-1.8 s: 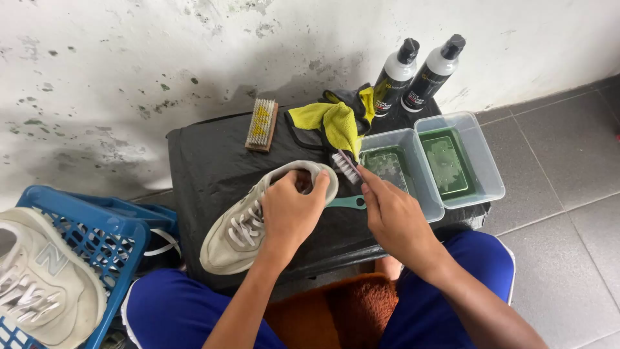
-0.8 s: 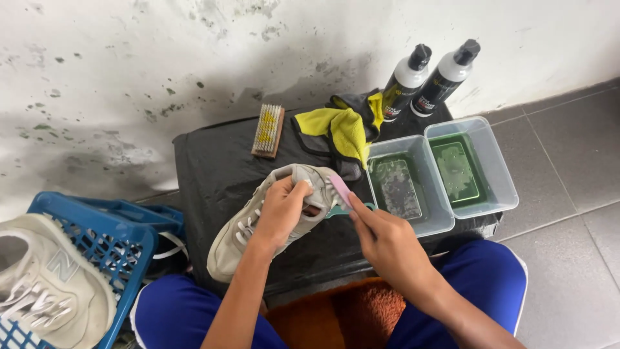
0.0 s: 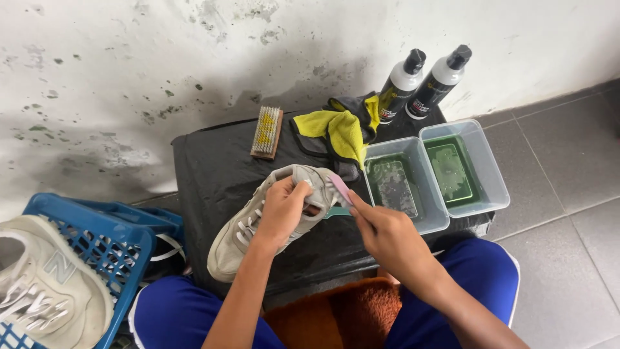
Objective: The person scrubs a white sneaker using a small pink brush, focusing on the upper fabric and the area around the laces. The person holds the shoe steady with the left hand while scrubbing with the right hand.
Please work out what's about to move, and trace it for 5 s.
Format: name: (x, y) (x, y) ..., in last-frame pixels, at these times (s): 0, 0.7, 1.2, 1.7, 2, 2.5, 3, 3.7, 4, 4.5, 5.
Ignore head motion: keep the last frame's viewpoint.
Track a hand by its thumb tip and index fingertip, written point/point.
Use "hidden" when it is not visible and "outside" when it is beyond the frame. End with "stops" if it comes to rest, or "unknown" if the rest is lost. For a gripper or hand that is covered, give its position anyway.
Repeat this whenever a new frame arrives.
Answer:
small pink brush: (351, 201) (340, 180) (401, 185) (350, 186) (349, 191) (344, 183) (344, 183) (346, 182) (354, 201) (345, 182) (340, 177)
right hand: (353, 216)/(348, 191) (342, 198)/(337, 173) (397, 188)/(397, 177) (351, 194)/(349, 178) (352, 200)/(351, 186) (345, 194)/(343, 178) (342, 199)/(341, 176) (347, 196)/(344, 178) (353, 217)/(353, 196) (345, 199)/(342, 175) (341, 194)/(337, 168)

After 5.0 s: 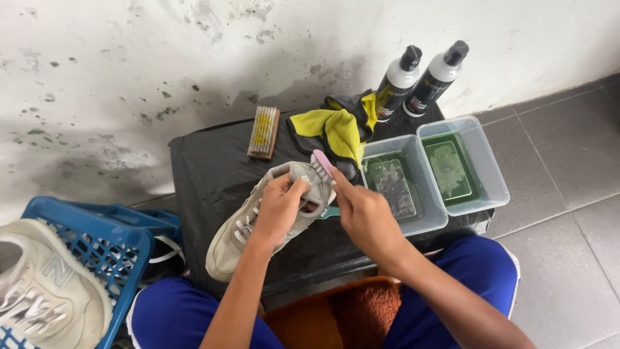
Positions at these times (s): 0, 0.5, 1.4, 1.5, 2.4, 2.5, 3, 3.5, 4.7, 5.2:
small pink brush: (334, 176) (341, 189) (342, 201) (342, 197) (337, 192) (331, 177) (334, 178) (340, 191) (335, 186) (340, 188)
right hand: (336, 193)/(331, 168) (342, 209)/(339, 181) (342, 228)/(342, 198) (342, 224)/(343, 192) (338, 215)/(335, 185) (332, 194)/(328, 170) (335, 195)/(334, 173) (340, 213)/(340, 186) (338, 222)/(342, 181) (344, 219)/(345, 182)

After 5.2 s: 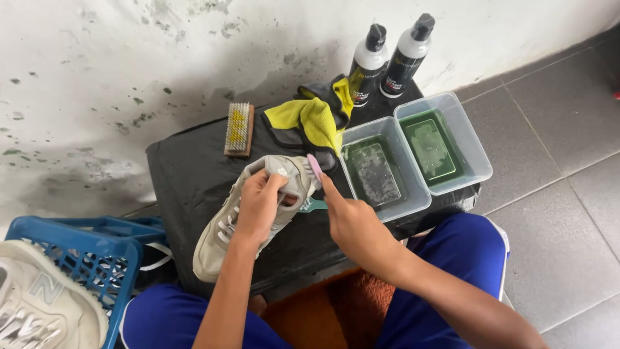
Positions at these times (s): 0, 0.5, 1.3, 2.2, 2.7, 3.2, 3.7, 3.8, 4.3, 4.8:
small pink brush: (323, 180) (326, 189) (317, 185) (319, 185) (329, 195) (325, 192) (325, 180) (321, 167) (325, 170) (324, 180)
right hand: (329, 211)/(327, 174) (330, 218)/(327, 184) (326, 225)/(320, 180) (323, 222)/(322, 182) (333, 224)/(331, 188) (335, 235)/(331, 188) (330, 212)/(326, 168) (326, 193)/(322, 158) (333, 197)/(321, 152) (329, 206)/(323, 175)

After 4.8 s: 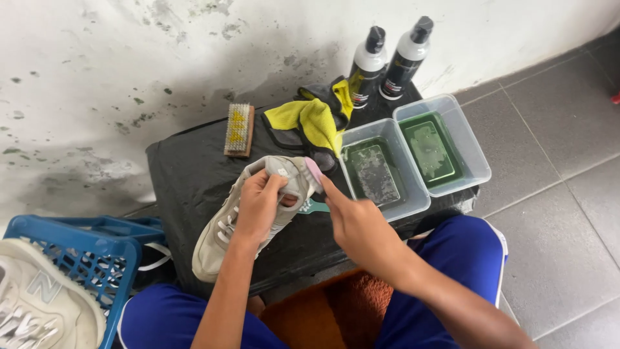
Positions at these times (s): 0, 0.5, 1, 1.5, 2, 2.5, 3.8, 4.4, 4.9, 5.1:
small pink brush: (324, 182) (320, 191) (319, 182) (315, 166) (312, 167) (319, 181) (327, 183) (324, 196) (325, 181) (324, 191)
right hand: (329, 208)/(323, 177) (329, 229)/(323, 187) (330, 220)/(324, 175) (324, 194)/(317, 158) (324, 192)/(312, 158) (320, 212)/(320, 175) (334, 227)/(335, 180) (321, 231)/(328, 196) (331, 222)/(331, 178) (325, 230)/(331, 192)

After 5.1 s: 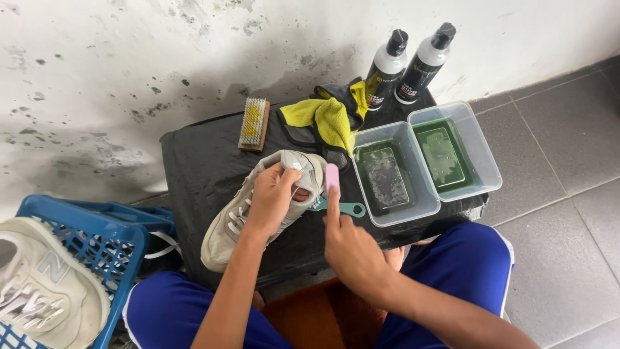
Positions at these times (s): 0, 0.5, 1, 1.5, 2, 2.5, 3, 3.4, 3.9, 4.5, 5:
white sneaker: (261, 208) (262, 210) (261, 208) (262, 208) (264, 208) (259, 207) (262, 209) (265, 206) (261, 197) stops
small pink brush: (333, 190) (336, 174) (335, 190) (337, 180) (337, 183) (388, 160) (386, 165) (389, 168) (396, 161) (395, 168) (398, 169)
left hand: (296, 170)/(308, 172) (297, 170)/(311, 172) (298, 169)/(310, 171) (298, 169)/(310, 173) (302, 167)/(313, 173) (309, 164)/(300, 174) (250, 155)/(240, 159) (287, 175)/(258, 147) (279, 213)/(273, 171) (259, 210)/(285, 182) (286, 198)/(285, 184)
right hand: (332, 228)/(340, 191) (341, 211)/(340, 168) (339, 233)/(341, 191) (340, 212)/(339, 176) (334, 224)/(339, 194) (389, 168)/(388, 152) (389, 169)/(388, 160) (393, 175)/(392, 164) (395, 164)/(407, 160) (390, 169)/(407, 166) (393, 171)/(409, 167)

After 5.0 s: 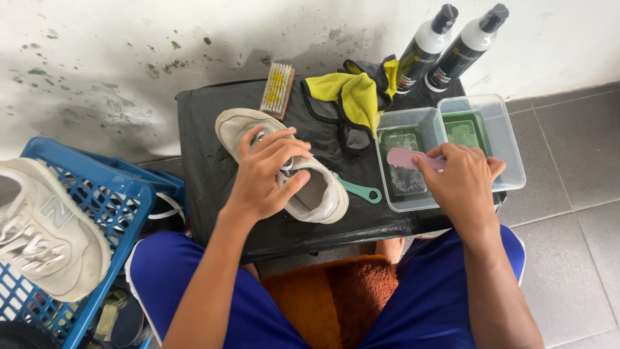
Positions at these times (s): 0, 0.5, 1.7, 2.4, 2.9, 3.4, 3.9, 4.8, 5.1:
white sneaker: (281, 167) (288, 176) (290, 185) (291, 188) stops
small pink brush: (419, 161) (413, 163) (350, 161) (344, 172) (334, 187) (341, 180) (348, 177) (336, 201) (334, 207)
left hand: (306, 174)/(305, 160) (298, 178)/(309, 157) (312, 165)/(315, 156) (313, 169)/(318, 161) (316, 170)/(319, 164) stops
right hand: (414, 162)/(430, 160) (407, 153)/(421, 162) (348, 153)/(364, 155) (338, 164)/(356, 167) (330, 181)/(347, 182) (337, 173)/(353, 177) (344, 167)/(361, 171) (336, 192)/(355, 193) (330, 199)/(349, 198)

